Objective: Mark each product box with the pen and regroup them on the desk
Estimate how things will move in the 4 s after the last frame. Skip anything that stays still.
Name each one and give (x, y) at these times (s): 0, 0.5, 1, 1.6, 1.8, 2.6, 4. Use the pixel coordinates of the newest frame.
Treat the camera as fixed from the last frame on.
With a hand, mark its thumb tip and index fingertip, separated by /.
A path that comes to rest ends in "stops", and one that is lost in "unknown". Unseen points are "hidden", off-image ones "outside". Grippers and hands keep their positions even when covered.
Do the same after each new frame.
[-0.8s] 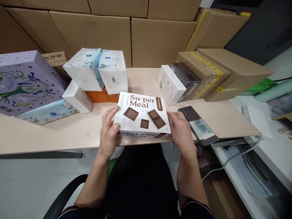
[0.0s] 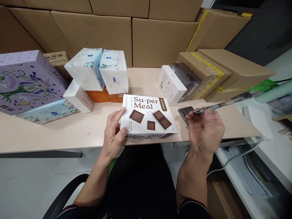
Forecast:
black pen: (224, 104) (197, 113) (192, 110) (189, 110) (188, 110) hidden hidden
right hand: (205, 107)/(201, 111) (173, 105)/(166, 108) (169, 106)/(166, 115) (166, 107)/(164, 115) (166, 107)/(164, 115) (171, 121)/(171, 122) unknown

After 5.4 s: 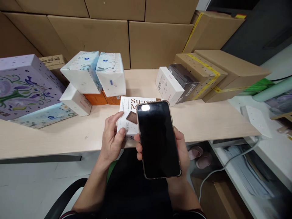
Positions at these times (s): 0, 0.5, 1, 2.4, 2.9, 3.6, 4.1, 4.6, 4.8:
white Su-per Meal box: (132, 114) (132, 114) (144, 117) (146, 124) (160, 77) (157, 76) stops
smartphone in clear case: (158, 140) (160, 139) (208, 129) (197, 123) stops
floral Manhua tissue pack: (111, 74) (111, 74) (111, 74) (111, 74) (111, 74) (111, 74) (129, 82) (139, 118) (142, 117)
left hand: (123, 127)/(123, 112) (123, 128)/(123, 113) (124, 128)/(123, 112) (103, 122)/(113, 110) (110, 122)/(119, 114) (113, 122)/(121, 117) (111, 121)/(113, 112) (125, 125)/(119, 110) (127, 128)/(119, 116)
right hand: (169, 124)/(144, 129) (174, 124)/(144, 126) (204, 126)/(204, 115) (169, 142)/(164, 133) (168, 95)/(181, 77) (106, 81)/(120, 60) (142, 90)/(143, 80) (150, 124)/(155, 103) (148, 126)/(159, 102)

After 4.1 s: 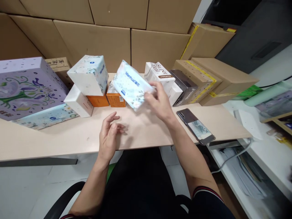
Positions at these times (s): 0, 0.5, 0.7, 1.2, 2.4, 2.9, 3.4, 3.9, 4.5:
black pen: (162, 108) (162, 108) (162, 108) (162, 108) (162, 108) (162, 108) (162, 108) (165, 115) (207, 116)
floral Manhua tissue pack: (132, 85) (141, 120) (144, 119) (145, 117) (141, 116) (141, 118) (142, 118) (141, 118) (144, 119)
left hand: (114, 122)/(116, 113) (128, 127)/(122, 112) (130, 129)/(123, 117) (130, 128)/(124, 120) (121, 131)/(113, 116) (124, 128)/(118, 115) (129, 130)/(117, 111) (134, 131)/(119, 108) (137, 134)/(132, 116)
right hand: (144, 94)/(145, 84) (152, 125)/(156, 105) (150, 128)/(161, 104) (152, 128)/(163, 105) (155, 127)/(159, 110) (160, 122)/(158, 111) (173, 116)/(170, 113) (165, 118)/(166, 120) (195, 109)/(196, 111)

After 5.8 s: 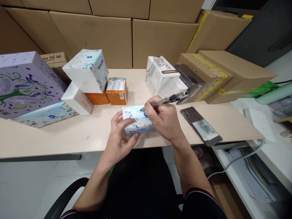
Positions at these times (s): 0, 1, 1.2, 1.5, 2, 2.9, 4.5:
black pen: (167, 101) (189, 110) (173, 110) (171, 110) (171, 112) stops
smartphone in clear case: (201, 126) (201, 126) (201, 126) (201, 126) (200, 122) (205, 150) (151, 141)
floral Manhua tissue pack: (141, 119) (146, 119) (147, 119) (147, 118) (147, 119) (148, 120) (127, 116)
right hand: (146, 104)/(147, 112) (178, 111)/(178, 109) (168, 118)/(169, 117) (169, 114)/(172, 115) (193, 128)/(204, 117) (211, 135)/(174, 123) (162, 127)/(136, 125)

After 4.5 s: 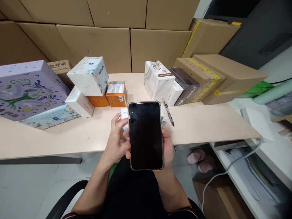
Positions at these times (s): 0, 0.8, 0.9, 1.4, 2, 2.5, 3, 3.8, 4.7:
smartphone in clear case: (146, 136) (188, 136) (201, 135) (196, 120) (204, 127) stops
floral Manhua tissue pack: (125, 116) (143, 118) (144, 118) (143, 118) (144, 118) (139, 98) (141, 85) stops
small orange Binking box: (117, 94) (117, 94) (117, 94) (117, 94) (117, 94) (117, 94) (117, 94) (129, 111) (138, 114)
left hand: (133, 135)/(132, 120) (135, 132)/(131, 120) (135, 133)/(132, 120) (135, 133)/(132, 120) (133, 132)/(131, 118) (130, 130)/(121, 112) (130, 130)/(122, 113) (124, 126)/(109, 112) (139, 127)/(125, 105)
right hand: (158, 126)/(134, 124) (202, 131)/(175, 120) (209, 133)/(192, 120) (194, 124)/(202, 113) (156, 130)/(148, 108) (143, 110)/(144, 98) (125, 95)/(127, 87) (136, 118)/(134, 104) (146, 121)/(147, 114)

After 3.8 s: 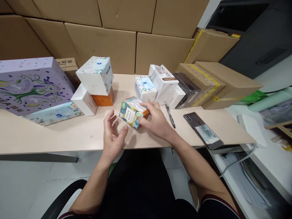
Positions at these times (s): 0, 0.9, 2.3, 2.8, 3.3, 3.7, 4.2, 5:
black pen: (170, 116) (170, 116) (196, 118) (201, 121) (173, 125) (174, 126) (193, 108) (171, 104)
small orange Binking box: (133, 112) (143, 115) (138, 118) (150, 118) (151, 117) (153, 120) (153, 120) (150, 119)
left hand: (128, 125)/(114, 111) (144, 128)/(130, 106) (143, 132)/(138, 119) (150, 135)/(160, 124) (148, 133)/(144, 118) (150, 134)/(151, 124) stops
right hand: (140, 118)/(139, 105) (151, 122)/(150, 116) (185, 115)/(186, 119) (191, 119)/(191, 119) (164, 120)/(167, 118) (168, 118)/(167, 117) (178, 105)/(172, 108) (157, 106)/(155, 111)

